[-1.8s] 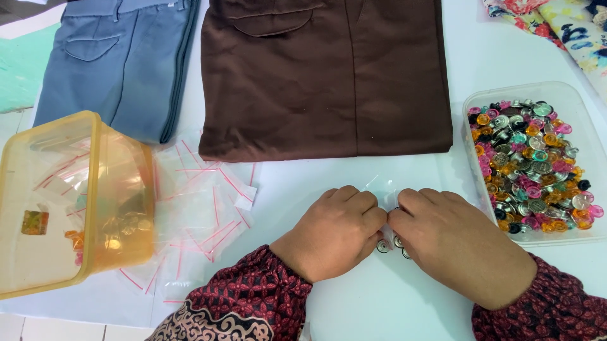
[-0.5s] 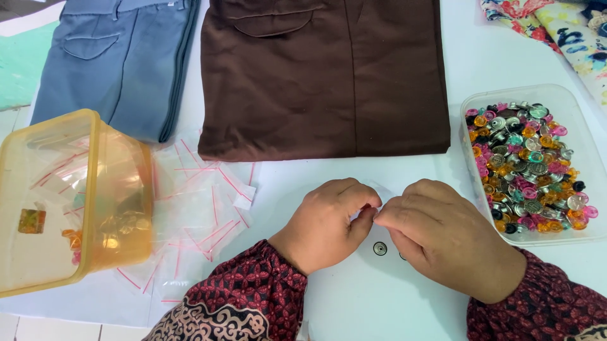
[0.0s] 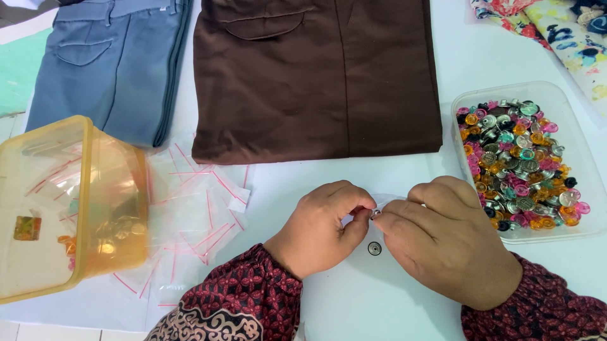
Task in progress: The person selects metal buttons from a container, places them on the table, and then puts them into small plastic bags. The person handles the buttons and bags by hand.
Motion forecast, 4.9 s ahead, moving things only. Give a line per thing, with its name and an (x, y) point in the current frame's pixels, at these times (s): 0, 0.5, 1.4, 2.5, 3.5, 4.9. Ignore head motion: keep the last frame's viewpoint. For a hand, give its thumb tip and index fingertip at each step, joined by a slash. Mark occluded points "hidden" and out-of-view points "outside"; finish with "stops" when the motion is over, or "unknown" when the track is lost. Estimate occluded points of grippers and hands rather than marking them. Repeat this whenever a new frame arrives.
small clear zip bag: (370, 212) (372, 215) (367, 221) (358, 226) (357, 239) (357, 245)
left hand: (360, 212)/(370, 211) (359, 210)/(370, 211) (378, 221)/(378, 207) (378, 244)/(377, 229) (376, 258)/(368, 241) (378, 257)/(369, 243)
right hand: (390, 212)/(384, 223) (390, 206)/(388, 218) (394, 212)/(387, 213) (381, 234)/(379, 239) (370, 240)/(371, 244) (357, 253)/(367, 249)

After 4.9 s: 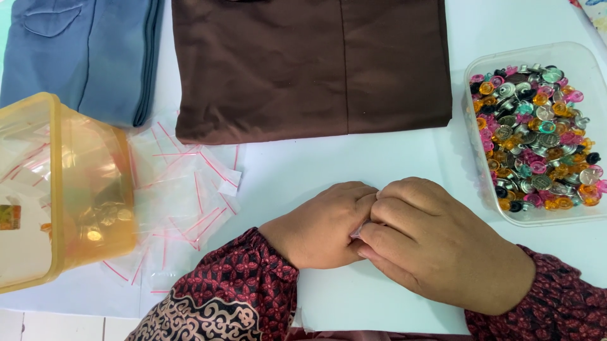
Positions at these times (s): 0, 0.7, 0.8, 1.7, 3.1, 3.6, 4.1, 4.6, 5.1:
small clear zip bag: (358, 232) (357, 237) (357, 238) (358, 241) (367, 203) (380, 187) (357, 212) (353, 211) (343, 185)
left hand: (380, 242)/(370, 229) (378, 241)/(369, 230) (378, 242)/(370, 230) (372, 237)/(374, 229) (373, 210)/(385, 183) (367, 185)/(363, 184) (372, 219)/(387, 181) (369, 224)/(374, 197) (362, 188)/(359, 162)
right hand: (357, 242)/(368, 238) (366, 230)/(380, 246) (368, 228)/(382, 247) (380, 222)/(388, 251) (389, 209)/(381, 211) (400, 191)/(397, 185) (382, 211)/(382, 222) (376, 229)/(367, 230) (368, 243)/(377, 237)

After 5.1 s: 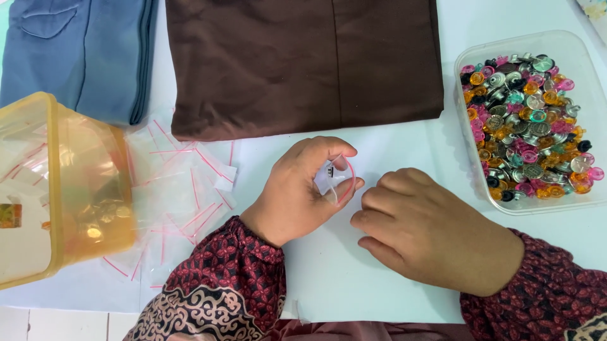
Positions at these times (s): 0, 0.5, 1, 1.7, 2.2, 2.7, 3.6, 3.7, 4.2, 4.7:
small clear zip bag: (336, 178) (343, 186) (351, 198) (353, 204) (354, 211) (358, 216) (358, 220) stops
left hand: (355, 181)/(351, 155) (358, 188)/(358, 165) (366, 198)/(368, 178) (359, 206)/(371, 189) (360, 208)/(371, 192) (359, 210)/(370, 193) (356, 216)/(372, 195) (357, 214)/(372, 195) (360, 216)/(373, 198) (357, 220)/(370, 200)
right hand: (362, 236)/(371, 229) (377, 223)/(387, 238) (376, 199)/(374, 206) (373, 208)/(370, 220) (367, 212)/(378, 225) (370, 214)/(375, 227) (374, 219)/(374, 230) (373, 220)/(375, 231) (368, 225)/(379, 235) (367, 226)/(378, 236)

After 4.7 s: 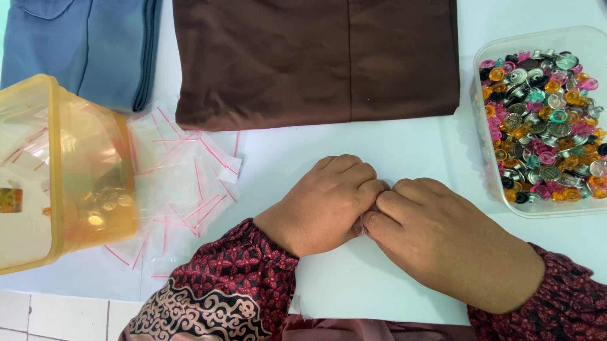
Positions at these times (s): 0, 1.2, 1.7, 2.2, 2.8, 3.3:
small clear zip bag: (364, 220) (364, 233) stops
right hand: (374, 223)/(385, 233) (393, 222)/(388, 233) (390, 222)/(390, 235) (385, 224)/(384, 232) stops

